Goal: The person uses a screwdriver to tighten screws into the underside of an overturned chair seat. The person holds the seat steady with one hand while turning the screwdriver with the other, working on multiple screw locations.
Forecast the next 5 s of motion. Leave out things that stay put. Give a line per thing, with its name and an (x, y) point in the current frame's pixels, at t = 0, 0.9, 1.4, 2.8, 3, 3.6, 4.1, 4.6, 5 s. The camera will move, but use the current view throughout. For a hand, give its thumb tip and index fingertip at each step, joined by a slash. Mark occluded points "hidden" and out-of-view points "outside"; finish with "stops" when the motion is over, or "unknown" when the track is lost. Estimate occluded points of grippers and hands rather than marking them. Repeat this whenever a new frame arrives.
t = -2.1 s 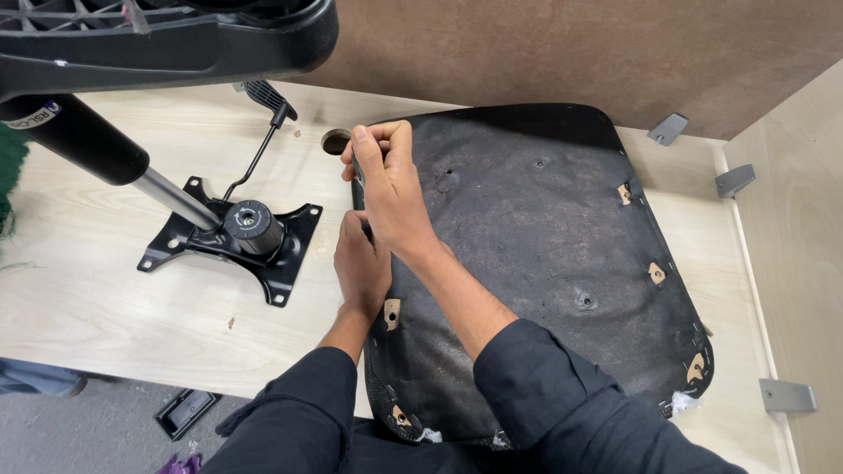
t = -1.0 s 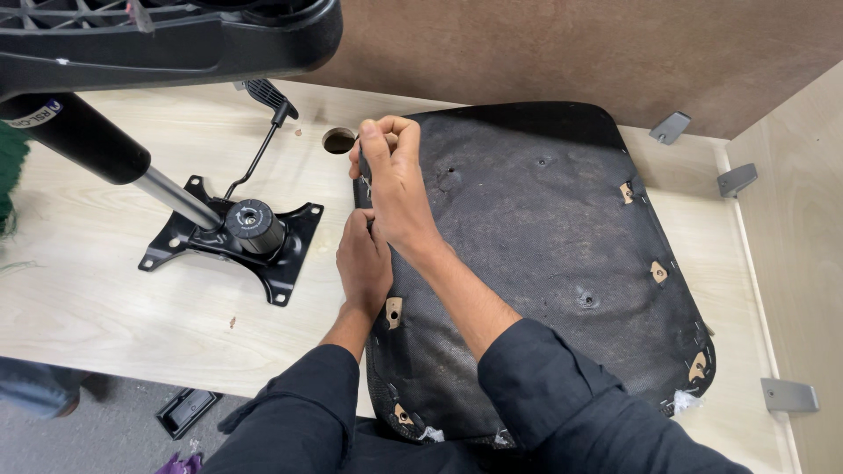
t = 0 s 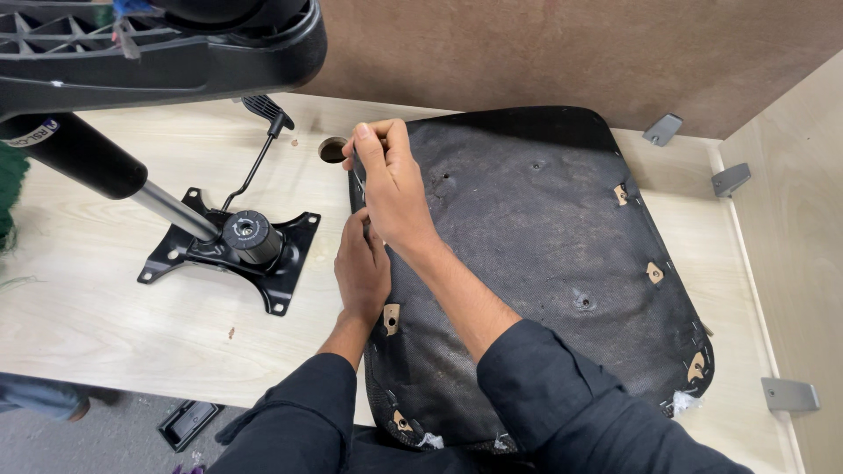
black-handled screwdriver: (361, 169) (371, 156) (357, 169) (368, 168) (356, 177) (364, 174) (350, 178) (377, 162) (365, 168)
left hand: (372, 227)/(375, 214) (376, 227)/(376, 223) (375, 227)/(373, 220) (379, 229)/(374, 229) (382, 230)/(373, 226) (379, 228)/(372, 221) (382, 226)/(373, 231) (377, 229)/(375, 226) (376, 227)/(374, 216)
right hand: (367, 131)/(357, 145) (354, 135)/(358, 137) (361, 131)/(342, 149) (348, 148)/(350, 151) (362, 143)/(339, 157) (365, 136)/(346, 151) (351, 147)/(336, 160) (369, 133)/(374, 139) (373, 129)/(351, 144)

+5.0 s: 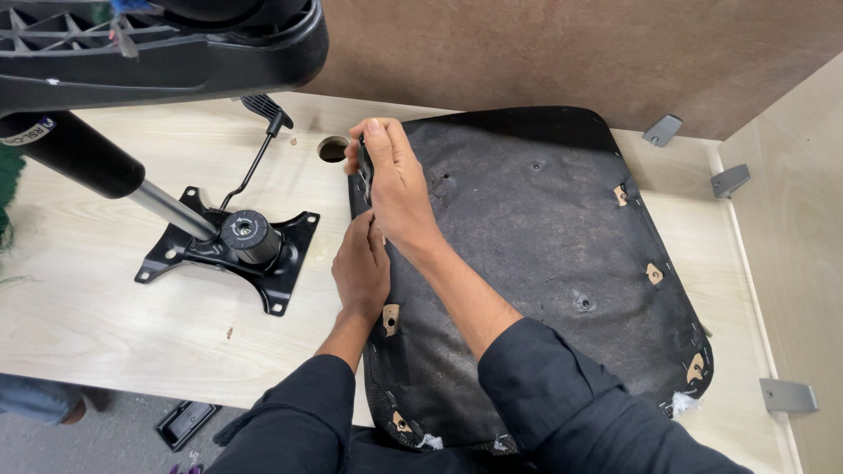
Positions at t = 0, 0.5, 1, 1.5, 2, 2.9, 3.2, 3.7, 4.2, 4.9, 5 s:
left hand: (375, 226)/(374, 215) (376, 226)/(374, 227) (383, 226)/(375, 216) (383, 227)/(376, 234) (377, 231)/(374, 226) (381, 230)/(372, 226) (383, 226)/(375, 218) (374, 226)/(374, 223) (374, 228)/(376, 223) (376, 232)/(372, 222) (379, 229)/(373, 217)
right hand: (374, 127)/(351, 142) (362, 131)/(343, 145) (350, 130)/(349, 140) (349, 140)/(353, 143) (360, 137)/(363, 142) (360, 139)/(339, 154) (348, 140)/(349, 150) (357, 129)/(360, 135) (353, 127)/(353, 130) (360, 127)/(360, 133) (364, 125)/(357, 134)

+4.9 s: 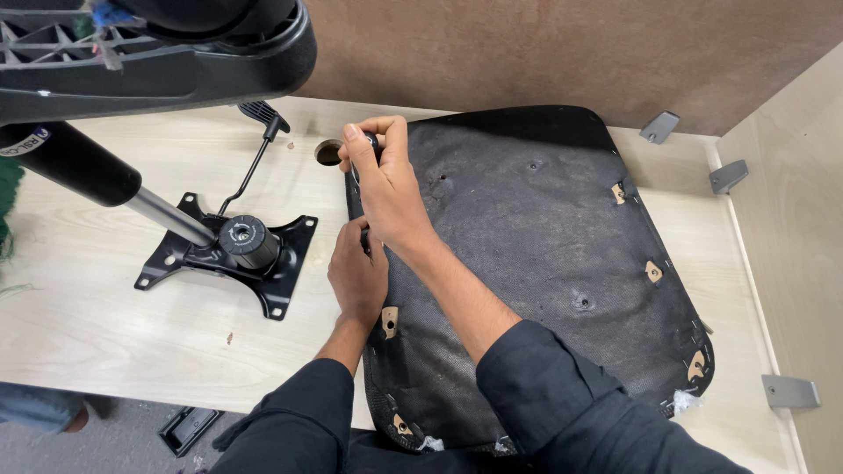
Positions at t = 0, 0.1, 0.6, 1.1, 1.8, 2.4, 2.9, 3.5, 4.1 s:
black-handled screwdriver: (366, 158) (361, 166) (361, 166) (357, 171) (371, 159) (357, 171) (355, 171) (355, 167) (361, 158)

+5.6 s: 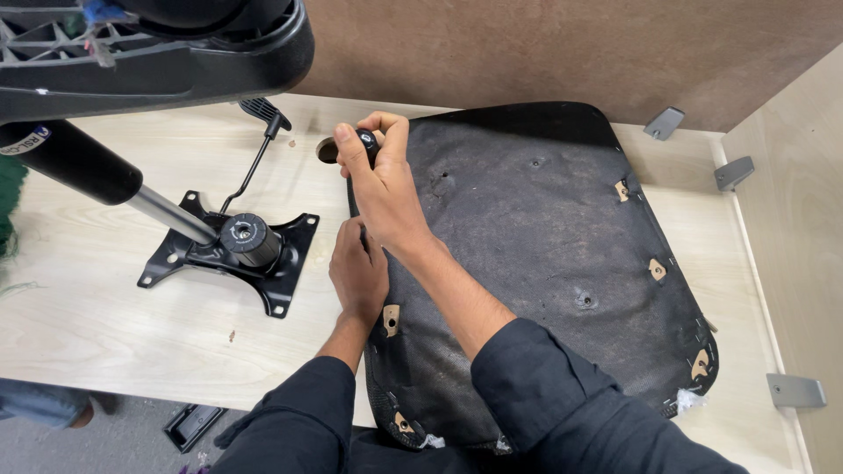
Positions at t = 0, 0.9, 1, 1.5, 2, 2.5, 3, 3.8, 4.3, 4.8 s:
black-handled screwdriver: (367, 151) (354, 159) (355, 158) (359, 156) (361, 157) (373, 152) (357, 175) (341, 185) (314, 176) (314, 189)
left hand: (372, 230)/(371, 225) (375, 228)/(374, 226) (374, 228)/(376, 224) (376, 232)/(372, 224) (373, 231)/(372, 227) (376, 230)/(374, 219) (375, 226)/(369, 226) (362, 233)/(362, 234) (343, 231)/(349, 215) (333, 216)/(338, 210)
right hand: (345, 131)/(356, 131) (361, 125)/(342, 138) (362, 123)/(340, 141) (353, 123)/(344, 137) (350, 126)/(347, 137) (356, 127)/(364, 136) (348, 142)/(344, 155) (329, 121)/(344, 134) (317, 127)/(316, 140) (316, 136)/(325, 125)

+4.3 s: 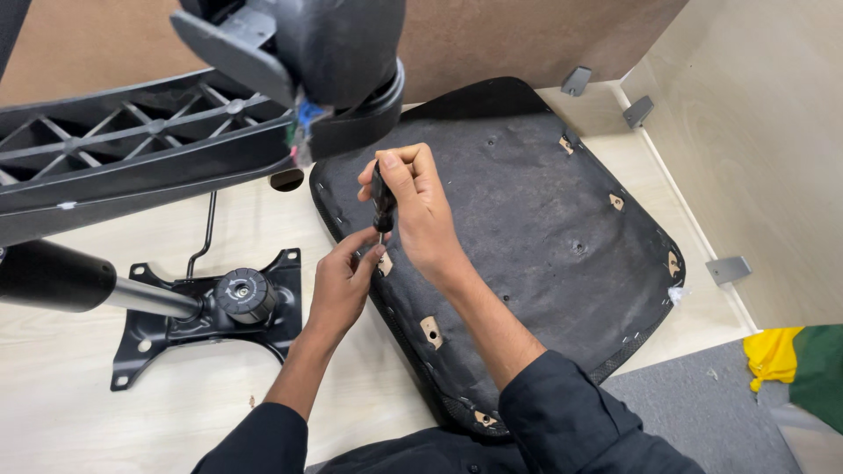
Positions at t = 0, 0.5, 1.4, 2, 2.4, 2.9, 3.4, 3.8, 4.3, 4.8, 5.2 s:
black-handled screwdriver: (383, 201) (379, 213) (390, 196) (391, 202) (407, 196) (405, 195) (396, 198) (393, 196) (391, 191) (391, 199) (388, 190)
left hand: (382, 250)/(384, 234) (376, 237)/(377, 231) (385, 240)/(390, 235) (393, 237)/(398, 224) (395, 258)/(389, 233) (391, 254)/(389, 243) stops
right hand: (392, 156)/(381, 167) (388, 164)/(384, 152) (398, 158)/(381, 164) (408, 164)/(400, 162) (435, 161)/(414, 162) (437, 157)/(400, 164) (416, 146)/(413, 152) (413, 145)/(398, 149) (417, 142)/(387, 148) (390, 156)/(387, 168) (354, 164)/(371, 167)

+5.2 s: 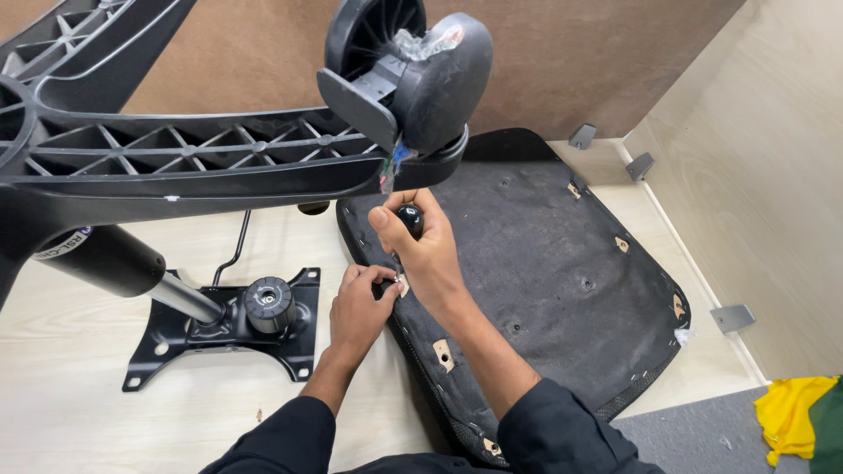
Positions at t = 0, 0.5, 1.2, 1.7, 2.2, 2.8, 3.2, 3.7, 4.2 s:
black-handled screwdriver: (407, 229) (414, 209) (411, 200) (446, 226) (438, 240) (432, 241) (426, 243) (420, 244) (418, 244)
black wheeled chair base: (178, 161) (164, 160) (160, 134) (231, 138) stops
left hand: (400, 287)/(393, 278) (400, 287)/(392, 279) (400, 288)/(393, 282) (392, 292)/(382, 285) (409, 294)/(400, 282) (414, 292)/(408, 282) stops
right hand: (375, 210)/(384, 209) (408, 177)/(398, 178) (403, 106)/(397, 154) (447, 192)/(445, 184) (445, 216)/(439, 209) (438, 206)/(426, 209) (428, 208)/(427, 209) stops

